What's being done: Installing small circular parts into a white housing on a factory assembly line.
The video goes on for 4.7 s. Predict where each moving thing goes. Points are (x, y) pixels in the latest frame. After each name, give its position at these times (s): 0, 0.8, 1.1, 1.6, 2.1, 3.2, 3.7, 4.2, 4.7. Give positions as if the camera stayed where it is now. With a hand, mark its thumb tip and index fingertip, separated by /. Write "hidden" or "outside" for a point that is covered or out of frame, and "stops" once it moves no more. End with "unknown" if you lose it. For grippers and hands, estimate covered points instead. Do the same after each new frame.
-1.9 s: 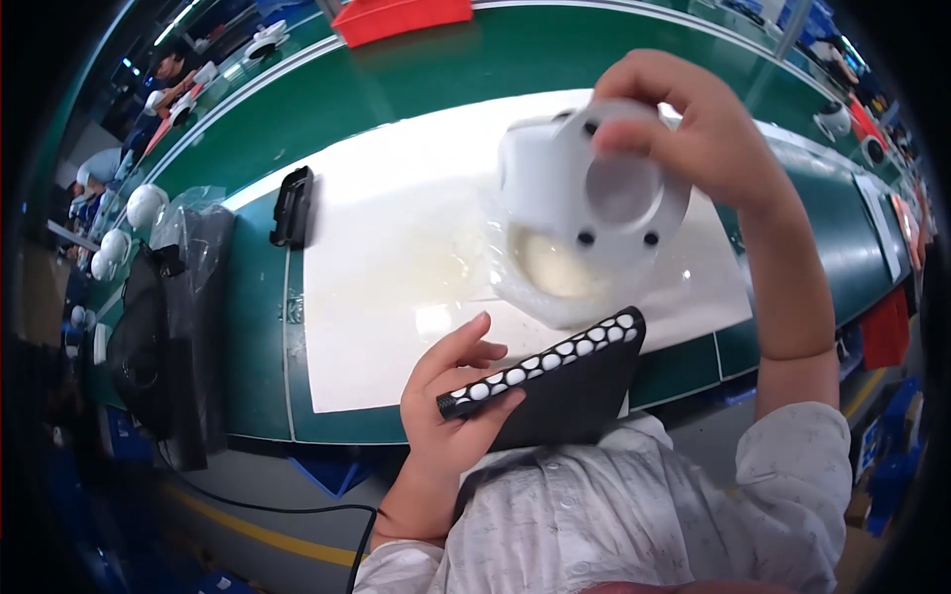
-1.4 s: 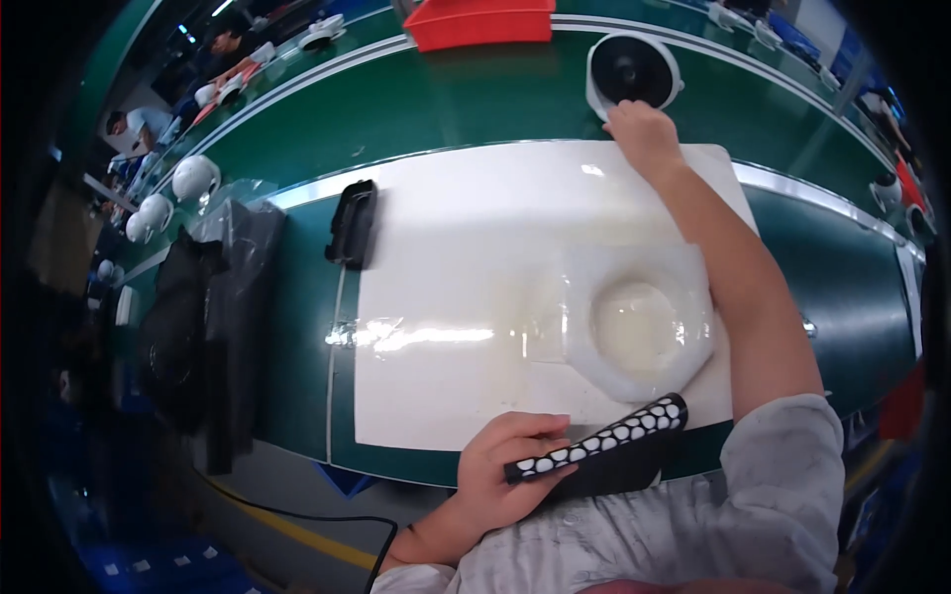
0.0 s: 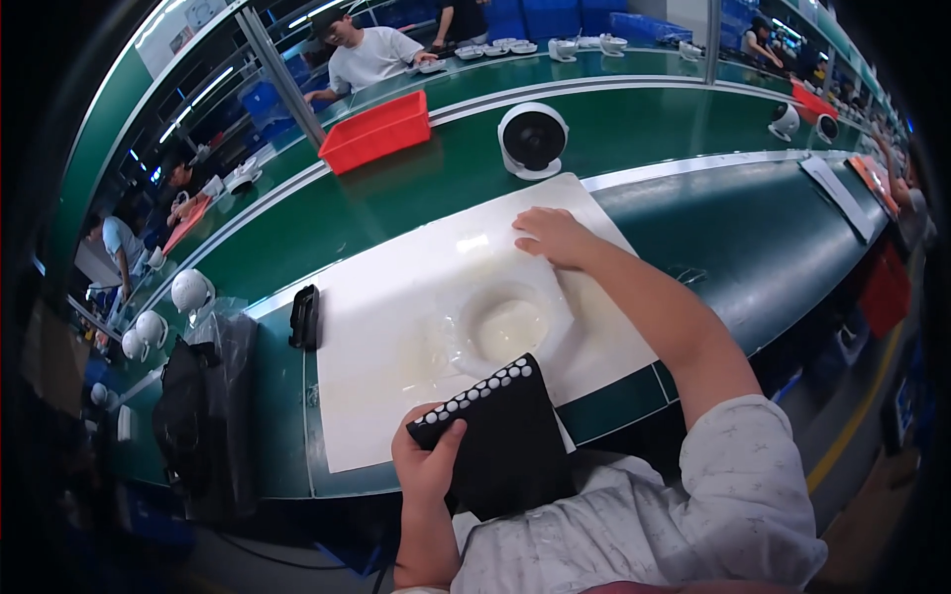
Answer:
black sheet of adhesive pads: (498, 443) (497, 441) (499, 440) (479, 434) (490, 435) (491, 449) stops
left hand: (459, 422)/(445, 408) (461, 425)/(445, 410) (462, 425)/(444, 410) (422, 419)/(416, 413) (423, 417)/(405, 393) (438, 407)/(431, 393) stops
right hand: (520, 243)/(518, 228) (521, 243)/(519, 228) (523, 243)/(520, 228) (477, 396)/(434, 342) (478, 379)/(466, 357) (468, 411)/(437, 380) stops

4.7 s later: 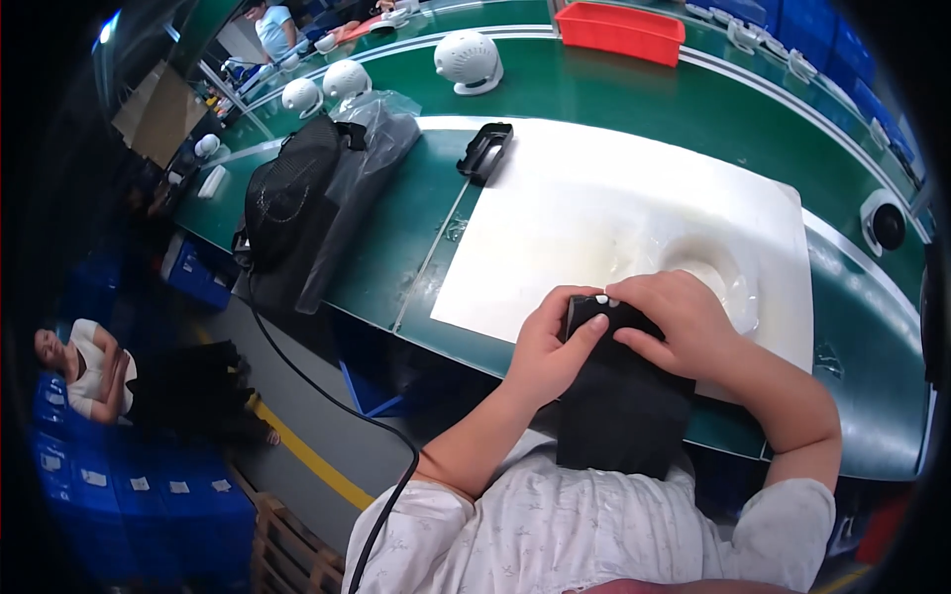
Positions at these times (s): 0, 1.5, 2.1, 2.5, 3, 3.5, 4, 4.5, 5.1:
black sheet of adhesive pads: (624, 386) (631, 392) (631, 390) (627, 390) (628, 387) (625, 377) (625, 371) (633, 375) (635, 365)
left hand: (602, 319)/(598, 297) (592, 315)/(587, 290) (590, 313)/(585, 301) (590, 315)/(583, 323) (596, 316)/(587, 322) (580, 305)/(577, 312) (576, 305)/(570, 312) (599, 323)/(575, 310) (593, 359)/(571, 343)
right hand: (630, 335)/(616, 292) (623, 334)/(609, 292) (621, 330)/(611, 291) (622, 333)/(614, 300) (632, 334)/(623, 297) (655, 331)/(655, 294) (675, 324)/(674, 285) (683, 308)/(692, 299) (616, 120)/(637, 107)

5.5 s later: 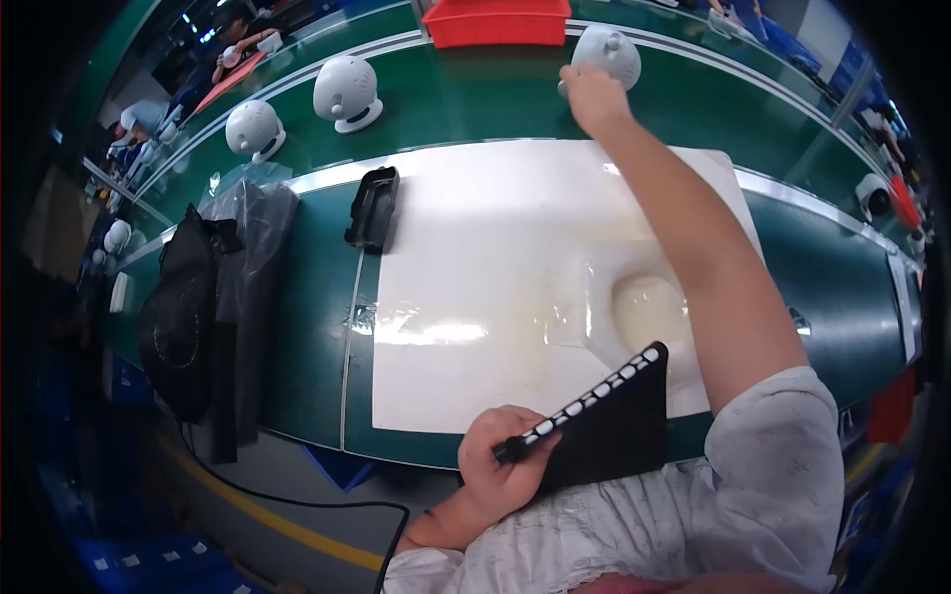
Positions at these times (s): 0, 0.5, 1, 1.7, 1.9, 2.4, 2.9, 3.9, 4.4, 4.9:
white round fan housing: (603, 62) (785, 380) (785, 391) (697, 325) (697, 325) (697, 325) (697, 325) (692, 324) (672, 329) (690, 324)
black sheet of adhesive pads: (602, 428) (626, 445) (648, 434) (654, 436) (656, 452) (656, 487) (670, 452) (659, 445) (658, 451) (656, 454)
small black round pad: hidden hidden hidden hidden hidden hidden hidden (746, 258) (687, 302) (684, 296)
small black round pad: hidden hidden hidden hidden hidden hidden (842, 273) (796, 235) (691, 226) (684, 378)
left hand: (555, 433)/(525, 430) (575, 452)/(544, 445) (600, 416)/(575, 413) (585, 415)/(565, 412) (605, 436)/(584, 439) (645, 474)/(634, 471) (637, 437)/(630, 429) (638, 419)/(627, 409) (638, 420)/(632, 407) (642, 417)/(638, 403)
right hand: (564, 92)/(568, 77) (722, 245)/(714, 218) (731, 301)/(715, 264) (721, 428)/(735, 433) (717, 418)/(728, 417) (712, 476)/(748, 494) (778, 326)/(834, 279) (753, 303)/(794, 256) (722, 325)/(714, 261) (701, 382)/(703, 376)

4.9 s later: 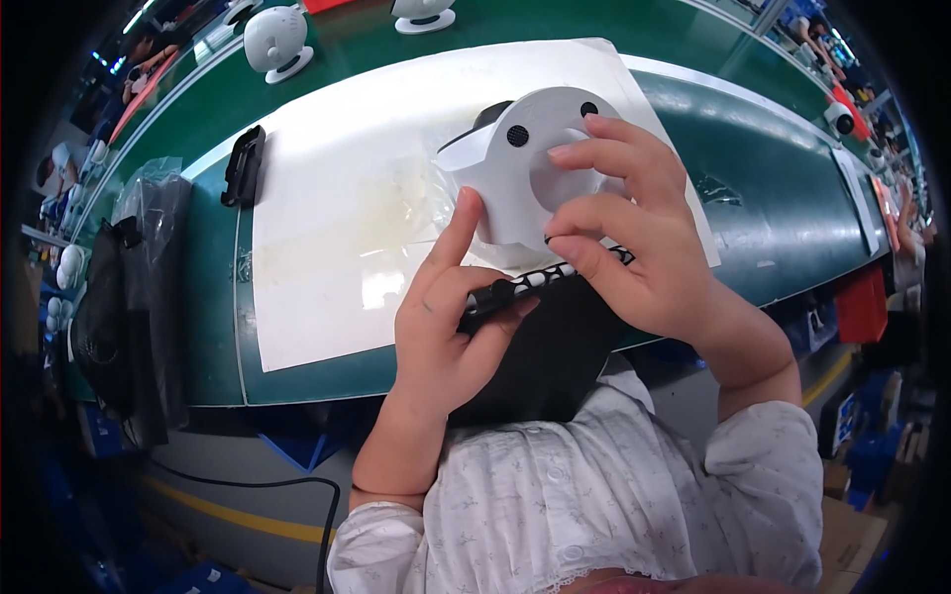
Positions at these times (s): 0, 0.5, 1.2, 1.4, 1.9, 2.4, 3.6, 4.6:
white round fan housing: (529, 169) (539, 172) (549, 175) (554, 164) (566, 140) (650, 10) (701, 13) (701, 13)
white round fan housing: (423, 12) (423, 12) (423, 12) (423, 12) (423, 12) (423, 12) (542, 149) (534, 151)
black sheet of adhesive pads: (547, 345) (546, 352) (558, 341) (559, 338) (562, 328) (554, 318) (559, 323) (545, 327)
small black round pad: (550, 241) (546, 241) (546, 241) (546, 241) (583, 199) hidden hidden hidden
small black round pad: hidden hidden (608, 213) (605, 214) (638, 192) hidden hidden hidden
right hand: (575, 243)/(573, 232) (588, 313)/(577, 242) (627, 227)/(628, 213) (631, 261)/(630, 232) (619, 106)/(610, 80) (629, 41)/(634, 39) (600, 124)/(599, 84) (624, 266)/(641, 249)

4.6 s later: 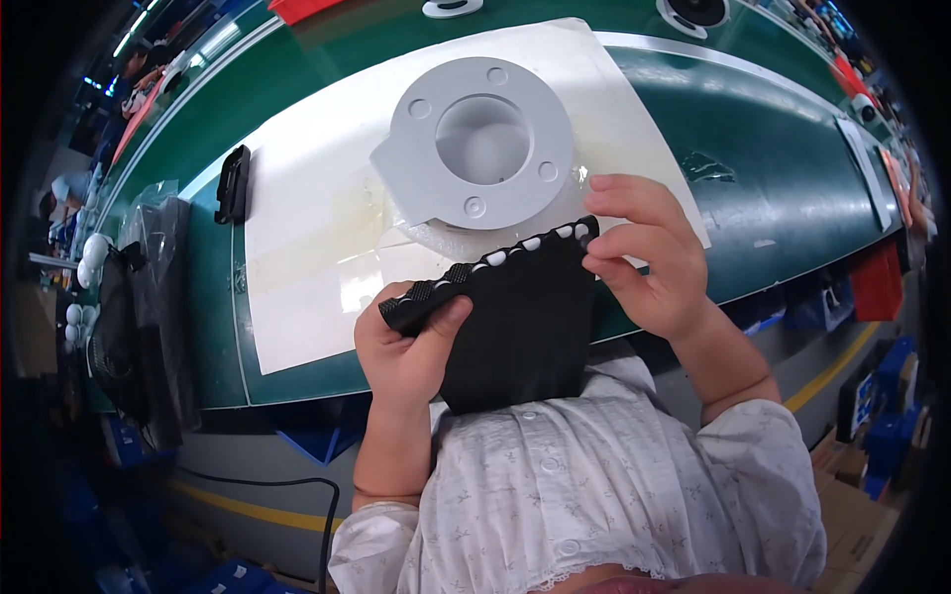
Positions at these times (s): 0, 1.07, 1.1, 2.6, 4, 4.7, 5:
white round fan housing: (475, 146) (477, 151) (476, 151) (469, 152) (456, 152) (472, 150) (472, 150)
black sheet of adhesive pads: (510, 319) (528, 312) (527, 312) (524, 322) (517, 330) (526, 318) (523, 315)
small black round pad: hidden (475, 40) (465, 40) hidden (434, 112) stops
left hand: (463, 299)/(445, 302) (490, 301)/(458, 280) (489, 300)/(458, 277) (494, 290)/(469, 275) (492, 289)/(471, 275) (492, 289)/(470, 284) (490, 285)/(464, 279)
right hand: (586, 253)/(596, 235) (527, 63)/outside (521, 64)/outside (470, 50)/outside (530, 260)/(512, 223) (579, 173)/(577, 166) (599, 199)/(580, 167)

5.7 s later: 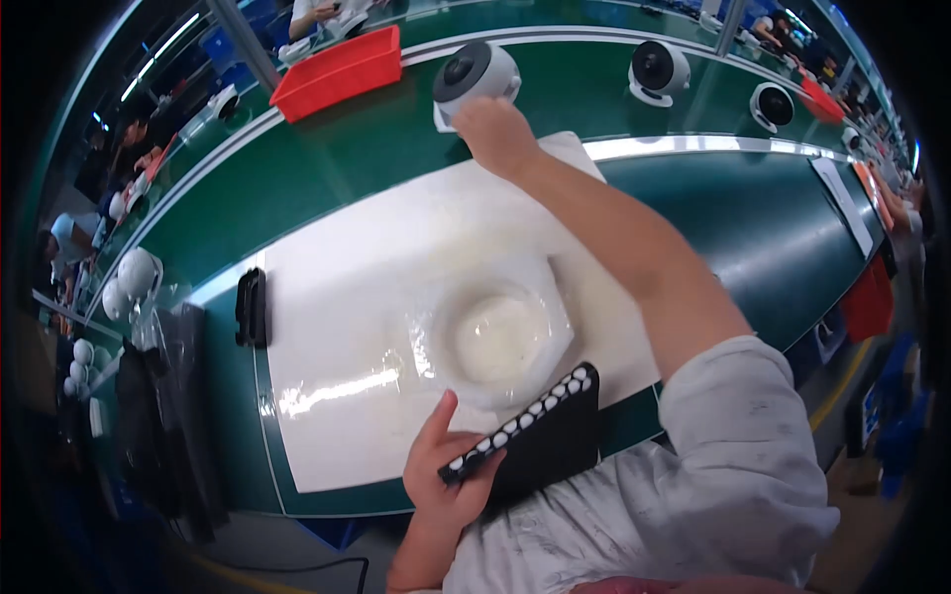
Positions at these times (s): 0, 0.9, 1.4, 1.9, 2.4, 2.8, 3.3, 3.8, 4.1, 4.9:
white round fan housing: (477, 83) (550, 86) stops
white round fan housing: (658, 71) (673, 66) (523, 250) (487, 336) (487, 336) (487, 336) (501, 326) (498, 325) (502, 326) (494, 335)
black sheet of adhesive pads: (538, 435) (518, 441) (543, 429) (535, 439) (540, 458) (547, 472) (556, 436) (548, 436) stops
small black round pad: hidden hidden hidden hidden hidden hidden (526, 253) (526, 250) (526, 249) (531, 277)
small black round pad: hidden hidden hidden hidden hidden hidden (517, 225) (506, 195) (500, 180) (478, 310)
left hand: (497, 448)/(469, 437) (481, 453)/(452, 439) (501, 443)/(490, 429) (502, 436)/(487, 432) (512, 427)/(495, 439) (508, 432)/(494, 430) (525, 420)/(500, 421) (513, 420)/(491, 418) stops
right hand: (466, 132)/(463, 128) (648, 94)/(660, 83) (528, 203)/(520, 193) (548, 400)/(533, 365) (535, 434)/(531, 440) (515, 486)/(490, 496) (544, 247)/(522, 147) (554, 287)/(528, 199) (531, 232)/(508, 123) (492, 300)/(456, 216)

